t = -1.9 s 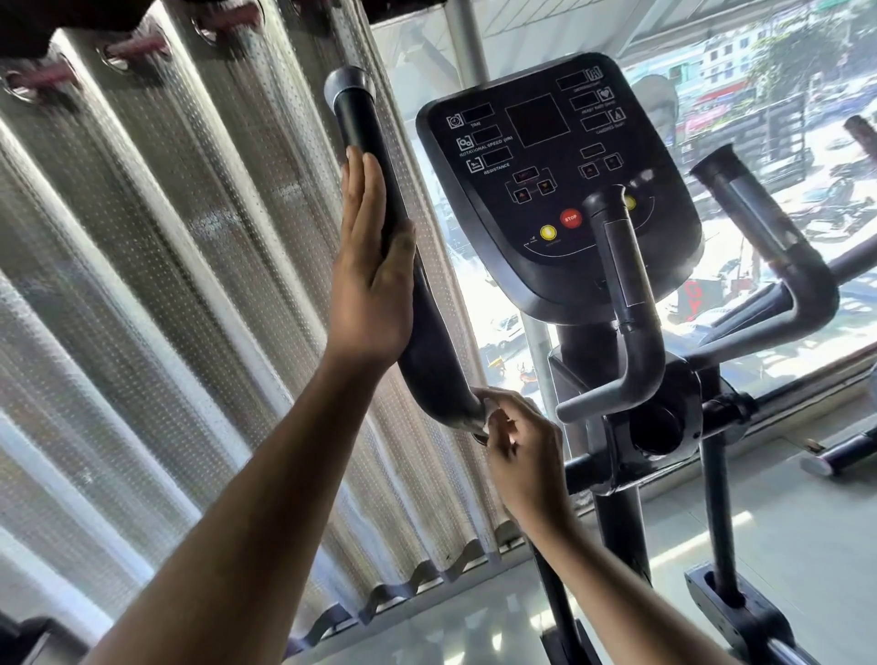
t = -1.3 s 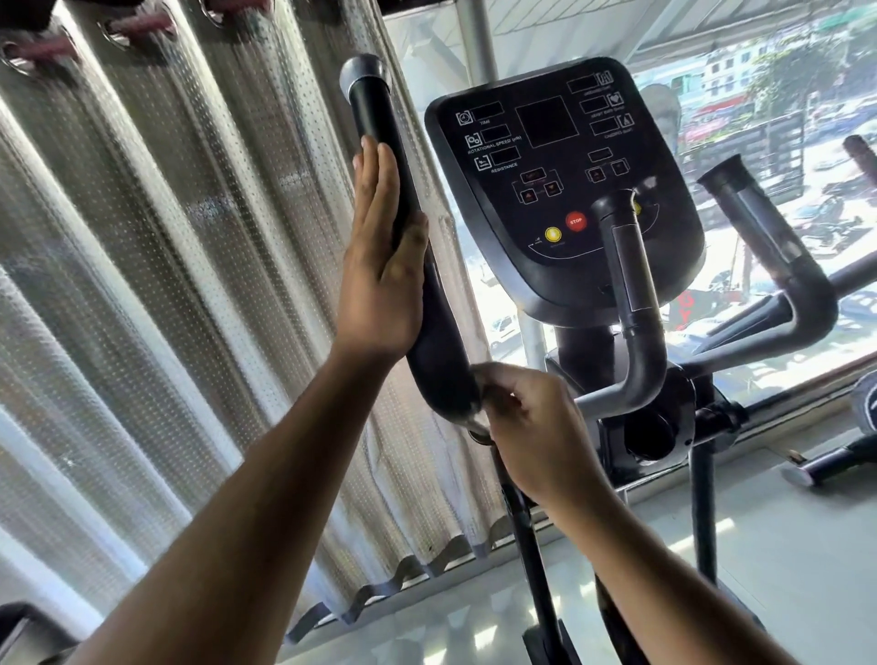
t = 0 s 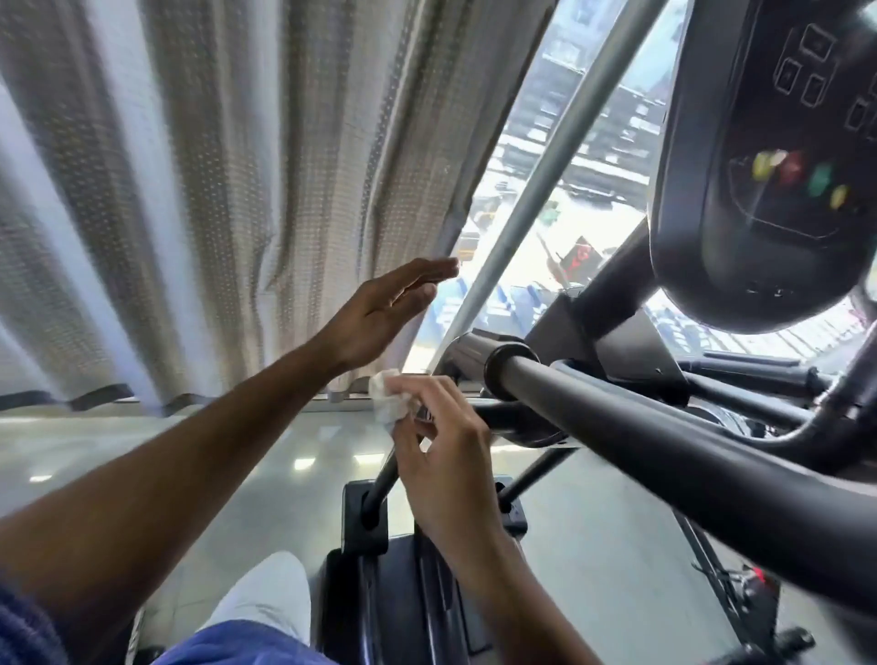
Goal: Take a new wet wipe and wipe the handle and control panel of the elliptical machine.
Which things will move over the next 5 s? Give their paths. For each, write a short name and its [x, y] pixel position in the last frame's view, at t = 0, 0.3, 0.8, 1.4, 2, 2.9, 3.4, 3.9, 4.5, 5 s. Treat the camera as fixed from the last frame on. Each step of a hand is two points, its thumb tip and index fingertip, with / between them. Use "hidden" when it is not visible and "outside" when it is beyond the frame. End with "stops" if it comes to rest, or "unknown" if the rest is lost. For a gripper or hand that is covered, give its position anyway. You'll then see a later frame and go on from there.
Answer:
crumpled white wet wipe: [389, 398] [395, 326] [461, 314] [548, 361] [650, 449] [608, 418] outside outside outside hidden
left hand: [431, 288]/[450, 265] [469, 275]/[493, 270] unknown
right hand: [399, 410]/[388, 383] [417, 338]/[405, 318] [463, 341]/[471, 314] [537, 369]/[567, 354] [574, 482]/[671, 432] [571, 454]/[657, 417] [865, 594]/outside outside outside unknown

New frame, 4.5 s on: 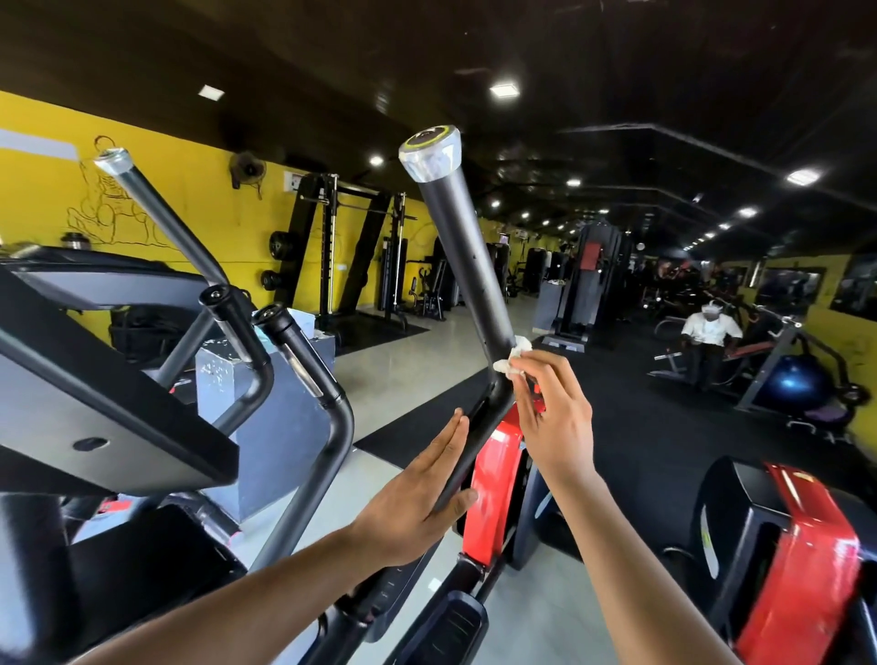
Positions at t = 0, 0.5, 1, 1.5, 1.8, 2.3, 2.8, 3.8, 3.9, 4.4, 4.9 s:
crumpled white wet wipe: [513, 359] [492, 303] [502, 318] [433, 187] [484, 310] [514, 350] [464, 191] [461, 276] [462, 311] [496, 382] [516, 527]
left hand: [478, 485]/[461, 413] [480, 486]/[462, 410] [487, 471]/[473, 394] [500, 459]/[479, 376] [490, 476]/[469, 395] [481, 503]/[456, 416] [480, 488]/[462, 405] [453, 502]/[434, 432] [454, 505]/[432, 436] [459, 512]/[437, 441] [482, 593]/[473, 548]
right hand: [519, 375]/[514, 364] [504, 301]/[496, 296] [519, 310]/[513, 300] [466, 194]/[452, 182] [503, 321]/[491, 308] [524, 356]/[526, 358] [483, 207]/[475, 193] [494, 311]/[475, 311] [498, 339]/[486, 347] [527, 420]/[504, 429] [514, 511]/[498, 528]

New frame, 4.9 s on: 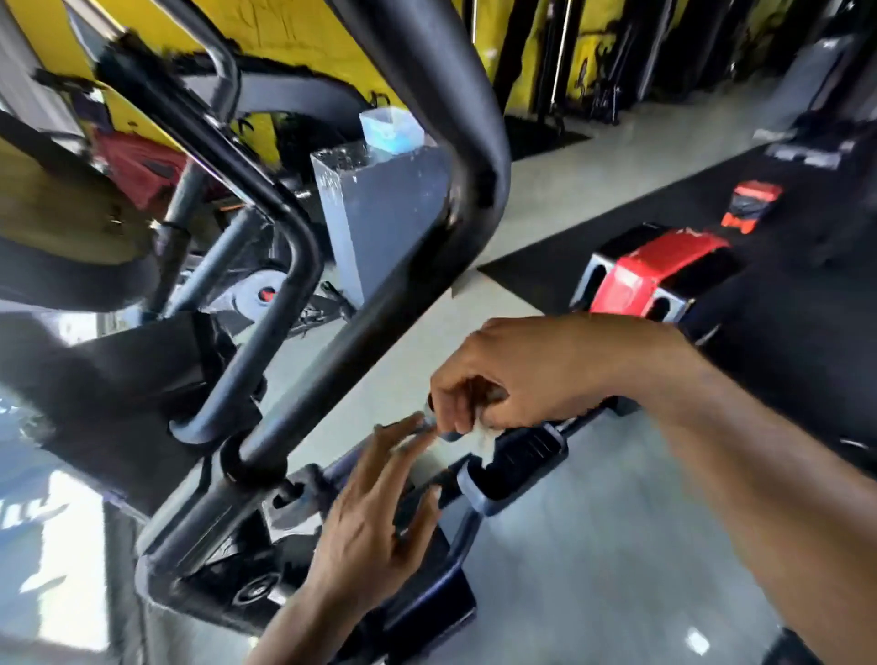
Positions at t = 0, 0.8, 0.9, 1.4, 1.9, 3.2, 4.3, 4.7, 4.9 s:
crumpled white wet wipe: [482, 429] [448, 335] [453, 332] [421, 348] [403, 207] outside [416, 207] [433, 262] [486, 177]
left hand: [433, 486]/[437, 431] [426, 347]/[405, 322] [424, 339]/[403, 315] [401, 405]/[372, 384] outside unknown
right hand: [489, 404]/[449, 425] [450, 330]/[446, 325] [452, 326]/[446, 323] [419, 343]/[413, 333] [386, 186]/[383, 175] outside [319, 341]/[354, 344] [408, 252]/[431, 240] [476, 181]/[491, 146]

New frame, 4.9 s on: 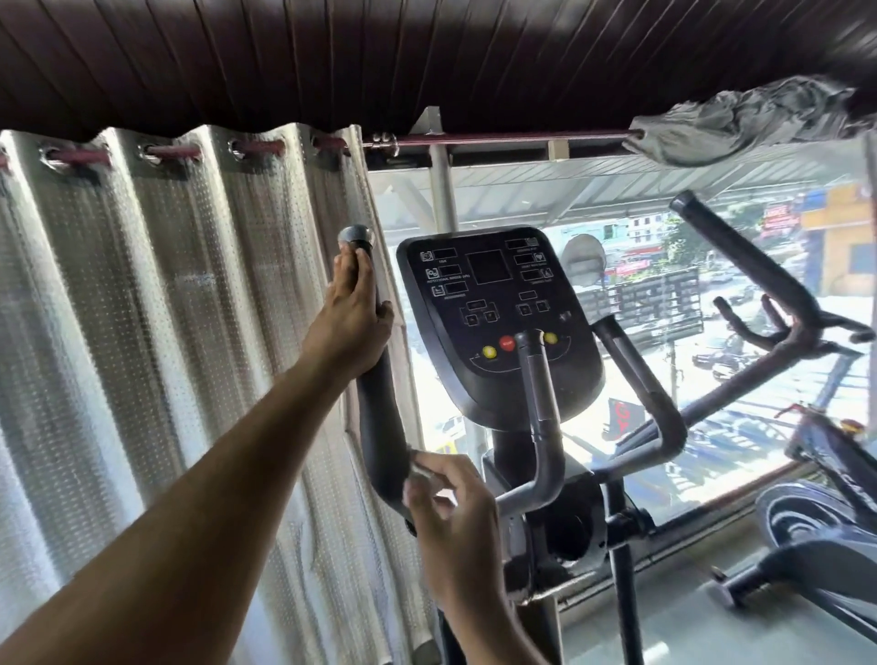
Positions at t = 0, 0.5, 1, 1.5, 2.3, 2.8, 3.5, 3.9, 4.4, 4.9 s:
crumpled white wet wipe: [418, 477] [426, 514] [574, 316] [532, 228] [488, 230] [497, 227] [510, 222] [485, 230] [434, 239] [470, 234]
left hand: [386, 302]/[357, 247] [424, 346]/[370, 281] [497, 295]/[487, 249] [487, 272]/[468, 248] [486, 280]/[465, 261] [487, 279]/[466, 255] [481, 275]/[466, 255] [452, 291]/[436, 273] [426, 303]/[421, 276] [428, 299]/[418, 280]
right hand: [413, 472]/[404, 456] [438, 530]/[423, 521] [591, 303]/[585, 296] [541, 226]/[534, 228] [488, 233]/[484, 228] [557, 243]/[553, 244] [524, 231]/[508, 220] [496, 229]/[488, 233] [441, 235]/[428, 232] [431, 238]/[408, 238]

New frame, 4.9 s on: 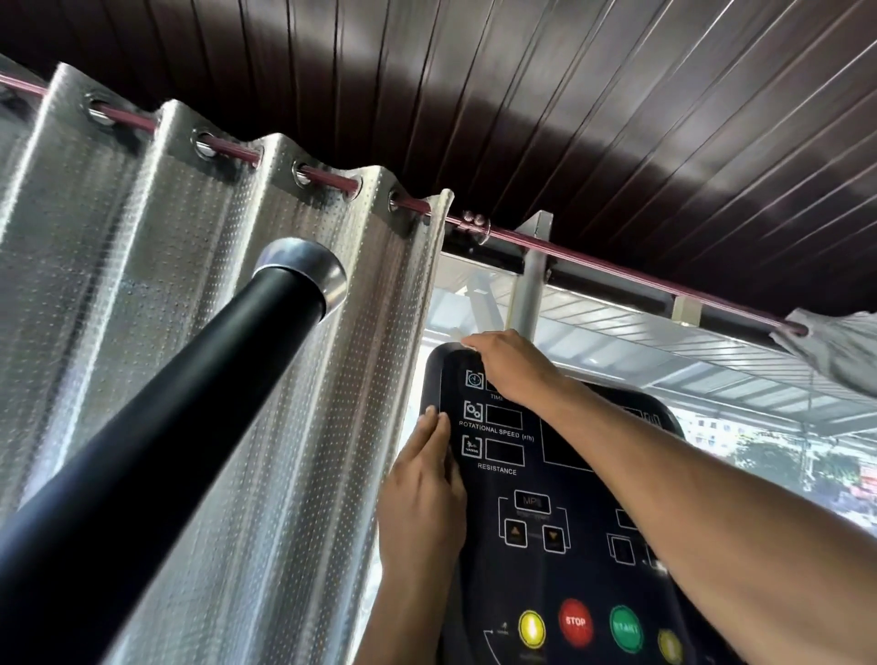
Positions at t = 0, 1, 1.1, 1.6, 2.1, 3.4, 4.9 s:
crumpled white wet wipe: [554, 369] [657, 392] [672, 401] [685, 459] [694, 488] [723, 537] [667, 444]
left hand: [449, 452]/[444, 411] [473, 479]/[489, 424] [481, 485]/[498, 436] [547, 498]/[510, 435] [549, 496]/[511, 427] [550, 495]/[515, 424] [540, 491]/[506, 434]
right hand: [491, 352]/[458, 339] [680, 412]/[657, 407] [690, 426]/[673, 433] [683, 459]/[689, 458] [692, 491]/[710, 494] [727, 546]/[740, 571] [677, 465]/[659, 449]

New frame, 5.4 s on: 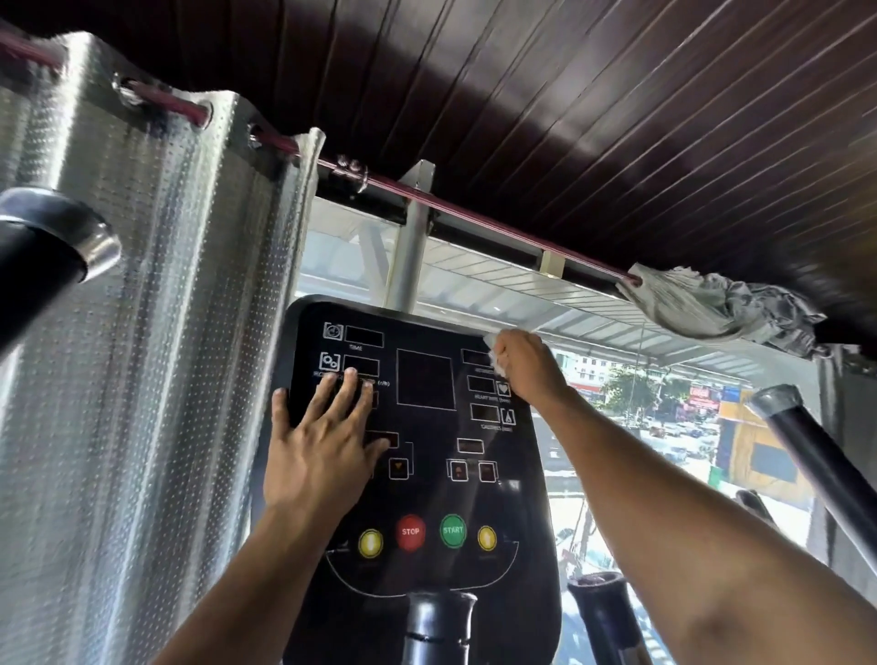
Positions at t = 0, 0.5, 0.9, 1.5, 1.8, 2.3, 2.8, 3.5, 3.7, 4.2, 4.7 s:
crumpled white wet wipe: [495, 352] [497, 351] [483, 372] [500, 407] [473, 376] [490, 374] [447, 354] [435, 346] [388, 388] [392, 344] [376, 332]
left hand: [385, 427]/[366, 377] [366, 437]/[347, 402] [362, 437]/[347, 404] [362, 435]/[346, 404] [359, 434]/[345, 405] [360, 432]/[346, 404] [357, 430]/[347, 404] [292, 458]/[277, 404] [287, 474]/[276, 408] [293, 466]/[280, 409] [304, 458]/[280, 405]
right hand: [505, 356]/[505, 360] [503, 345]/[501, 354] [492, 376]/[490, 374] [508, 409]/[509, 416] [480, 386]/[477, 392] [495, 375]/[492, 382] [450, 358]/[445, 359] [441, 344]/[440, 359] [402, 398]/[401, 402] [398, 353]/[393, 356] [377, 335]/[375, 332]

